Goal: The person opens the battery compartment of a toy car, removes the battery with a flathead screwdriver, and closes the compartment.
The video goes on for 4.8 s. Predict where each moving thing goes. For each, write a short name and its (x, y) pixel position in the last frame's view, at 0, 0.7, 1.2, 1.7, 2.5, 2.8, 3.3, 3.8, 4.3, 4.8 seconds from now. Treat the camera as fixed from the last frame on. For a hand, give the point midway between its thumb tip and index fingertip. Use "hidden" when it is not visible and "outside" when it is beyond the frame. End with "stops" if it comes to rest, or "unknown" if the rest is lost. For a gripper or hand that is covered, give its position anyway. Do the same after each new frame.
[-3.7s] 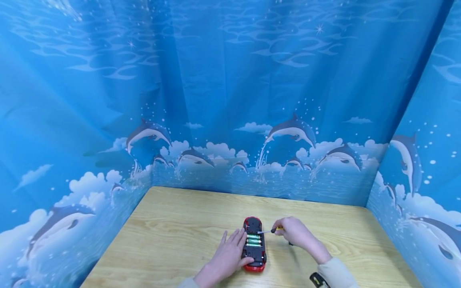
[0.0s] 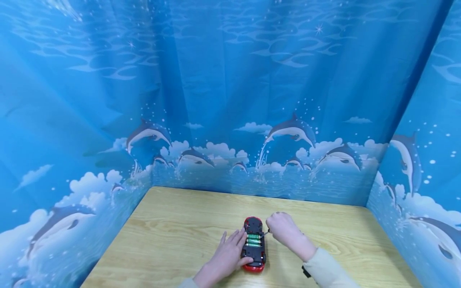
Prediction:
yellow-handled screwdriver: (268, 232) (275, 231) (278, 234) (278, 233) (271, 233) (268, 234) (268, 234) (276, 233) (279, 237) (279, 236)

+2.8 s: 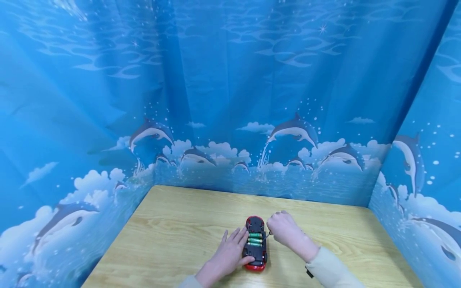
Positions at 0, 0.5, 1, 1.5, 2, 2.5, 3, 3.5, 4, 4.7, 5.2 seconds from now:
yellow-handled screwdriver: (270, 234) (270, 234) (277, 233) (280, 236) (281, 236) (279, 237) (272, 237) (272, 237) (272, 236) (277, 238) (280, 239)
right hand: (275, 232) (275, 232) (276, 234) (280, 237) (280, 236) (278, 239) (275, 237) (265, 230) (274, 236) (277, 239) (278, 240)

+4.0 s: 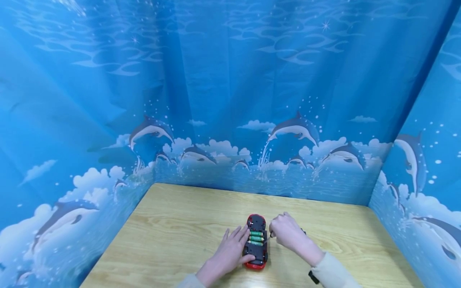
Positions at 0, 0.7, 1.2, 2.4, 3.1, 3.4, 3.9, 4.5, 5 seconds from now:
yellow-handled screwdriver: (272, 235) (278, 237) (280, 237) (308, 226) (320, 226) (323, 228) (327, 230) stops
right hand: (275, 235) (277, 238) (279, 238) (304, 221) (320, 221) (322, 225) (327, 228) (328, 226) (319, 214)

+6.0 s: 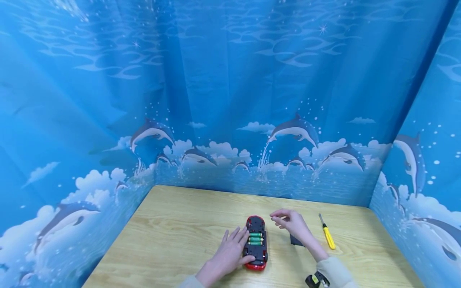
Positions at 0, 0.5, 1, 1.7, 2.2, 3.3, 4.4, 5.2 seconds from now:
green AA battery: (256, 234) (256, 234) (256, 234) (254, 235) (255, 235) (259, 224) (284, 213) (283, 219)
right hand: (271, 217) (262, 231) (259, 236) (259, 236) (258, 234) (261, 217) (283, 207) (281, 214)

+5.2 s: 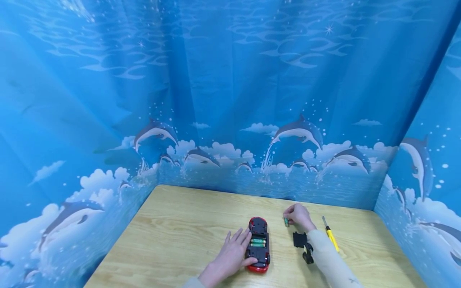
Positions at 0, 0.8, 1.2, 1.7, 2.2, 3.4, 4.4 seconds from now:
right hand: (284, 216) (284, 207) (273, 207) (256, 229) (254, 241) (254, 245) (256, 236)

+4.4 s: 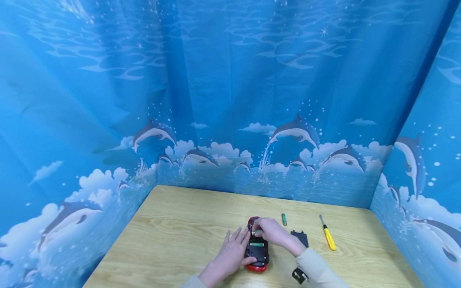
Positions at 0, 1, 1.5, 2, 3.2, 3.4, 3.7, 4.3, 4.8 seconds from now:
green AA battery: (256, 234) (278, 212) (292, 214) (293, 220) stops
right hand: (254, 234) (275, 208) (290, 211) (291, 217) (290, 207) (284, 205) (271, 210) (255, 233) (253, 244)

